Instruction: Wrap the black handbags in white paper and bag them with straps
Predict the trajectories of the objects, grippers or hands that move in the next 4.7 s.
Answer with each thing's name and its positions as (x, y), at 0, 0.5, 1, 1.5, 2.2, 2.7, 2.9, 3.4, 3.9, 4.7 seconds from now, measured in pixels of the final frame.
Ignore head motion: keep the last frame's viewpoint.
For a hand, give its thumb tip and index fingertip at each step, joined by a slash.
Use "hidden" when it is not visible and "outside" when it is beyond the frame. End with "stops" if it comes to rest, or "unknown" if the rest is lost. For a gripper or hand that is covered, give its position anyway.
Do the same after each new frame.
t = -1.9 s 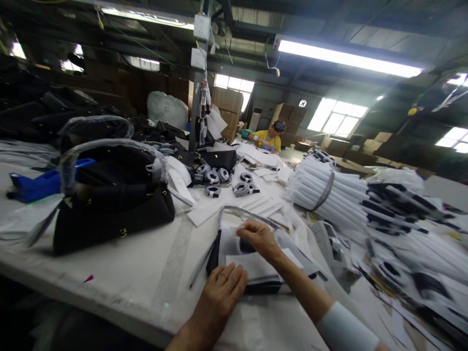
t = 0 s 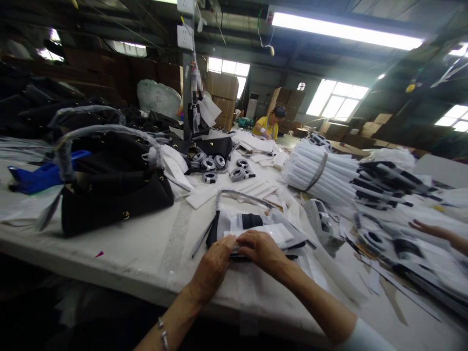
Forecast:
black handbag wrapped in white paper: (254, 234) (254, 234) (254, 234) (254, 234) (254, 234) (254, 234) (254, 234) (254, 234) (254, 234) (252, 244)
piece of clear tape: (249, 324) (249, 324) (249, 324) (249, 324) (248, 303) (248, 257) (242, 247) (236, 245) (236, 241) hidden
left hand: (230, 265)/(242, 248) (227, 266)/(241, 245) (235, 266)/(246, 254) (236, 267)/(247, 261) (236, 269)/(247, 265) (241, 276)/(248, 266) (247, 268)/(245, 268) (240, 256)/(242, 263) (251, 268)/(254, 255) (236, 268)/(245, 257)
right hand: (244, 257)/(238, 256) (243, 253)/(241, 257) (250, 264)/(241, 265) (271, 337)/(252, 313) (253, 317)/(240, 307) (257, 265)/(247, 265) (244, 248)/(243, 251) (242, 248)/(246, 249) (241, 245)/(244, 245) (250, 237)/(245, 230)

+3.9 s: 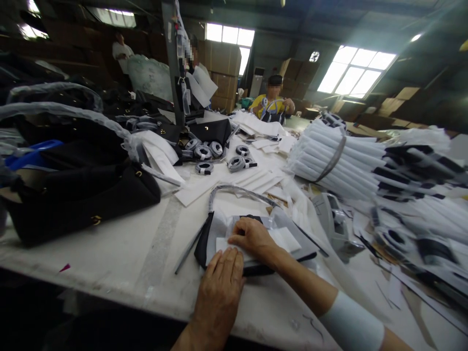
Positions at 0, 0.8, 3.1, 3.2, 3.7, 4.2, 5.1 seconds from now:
black handbag wrapped in white paper: (254, 240) (247, 253) stops
left hand: (245, 283)/(249, 265) (226, 283)/(238, 270) (227, 283)/(237, 271) (227, 283)/(237, 272) (226, 282)/(237, 273) (226, 281)/(237, 272) (229, 273)/(236, 268)
right hand: (235, 248)/(239, 248) (245, 244)/(240, 233) unknown

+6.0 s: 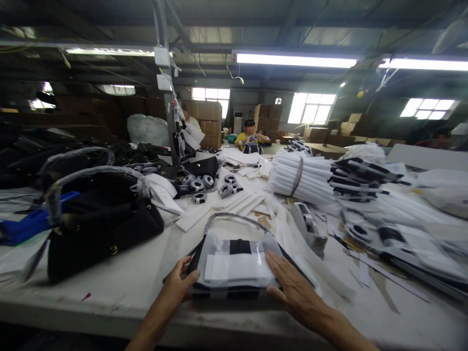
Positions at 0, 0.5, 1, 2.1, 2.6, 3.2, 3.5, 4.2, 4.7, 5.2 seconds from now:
black handbag wrapped in white paper: (237, 263) (241, 293) hidden (254, 294) stops
paper hang tag with string: (263, 221) (263, 221) (263, 220) (242, 208) (230, 223) (223, 243) (207, 262) (211, 263) (214, 258) (230, 251)
right hand: (274, 301)/(271, 269) (287, 292)/(280, 273) (276, 233)/(274, 237) (250, 215)/(255, 217) (237, 217)/(244, 220) (228, 232)/(236, 244) (256, 239)/(252, 238) (250, 224)/(248, 221) (226, 246)/(227, 253) (229, 225)/(235, 232)

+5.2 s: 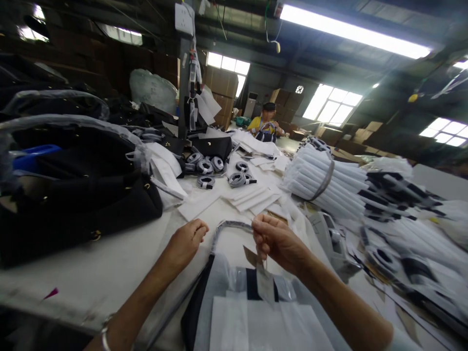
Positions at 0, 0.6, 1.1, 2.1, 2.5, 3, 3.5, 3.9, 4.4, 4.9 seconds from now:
paper hang tag with string: (263, 279) (236, 261) (236, 260) (219, 239) (210, 245) (212, 249) (209, 247) (205, 246) (208, 238) (195, 235)
left hand: (214, 240)/(216, 247) (217, 249)/(221, 246) (214, 250)/(213, 254) (217, 239)/(218, 241) (216, 234)/(219, 241) (216, 248)/(223, 246) (210, 253)/(208, 255) (215, 252)/(214, 253) (213, 243)/(204, 248) (206, 239)/(204, 241)
right hand: (258, 234)/(262, 242) (227, 257)/(226, 257) (228, 259)/(225, 258) (225, 240)/(227, 244) (212, 246)/(217, 247) (213, 244)/(216, 245) (212, 251)/(214, 242) (215, 244)/(207, 243) (229, 252)/(228, 250) (207, 258)/(210, 257)

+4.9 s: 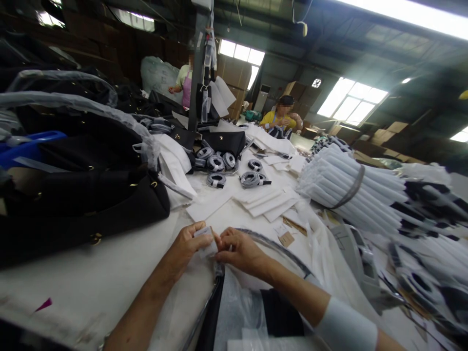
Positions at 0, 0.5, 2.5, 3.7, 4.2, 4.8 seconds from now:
black handbag wrapped in white paper: (266, 314) (279, 341) (275, 297) (274, 304) (263, 288) (265, 287)
paper hang tag with string: (205, 242) (208, 263) hidden hidden hidden hidden
left hand: (219, 249)/(216, 250) (226, 265)/(225, 258) (290, 252)/(284, 243) (249, 247)/(246, 244) (244, 249)/(250, 248) (255, 251)/(252, 252)
right hand: (219, 268)/(221, 267) (246, 259)/(239, 252) (306, 350)/(302, 335) (289, 292)/(280, 256) (269, 249)/(269, 249) (227, 198)/(223, 192)

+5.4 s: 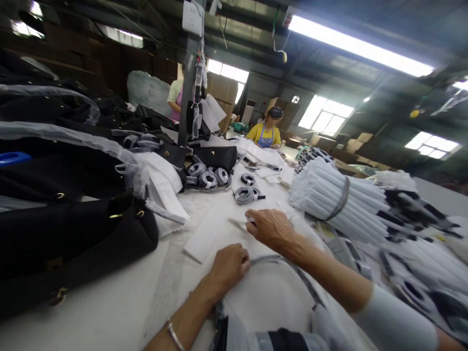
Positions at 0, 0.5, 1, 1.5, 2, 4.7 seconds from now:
black handbag wrapped in white paper: (274, 337) outside outside (280, 350) (277, 341) (284, 348)
coiled strap in plastic wrap: (252, 223) (274, 295) (256, 281) (249, 276) (248, 274) (244, 269)
left hand: (253, 274)/(254, 277) (248, 273)/(253, 275) (248, 272)/(253, 275) (256, 278)/(251, 272) (250, 273)/(251, 269) (249, 269)/(250, 263)
right hand: (254, 232)/(253, 227) (277, 290)/(269, 291) (262, 282)/(263, 275) (257, 276)/(258, 268) (257, 277)/(257, 271) unknown

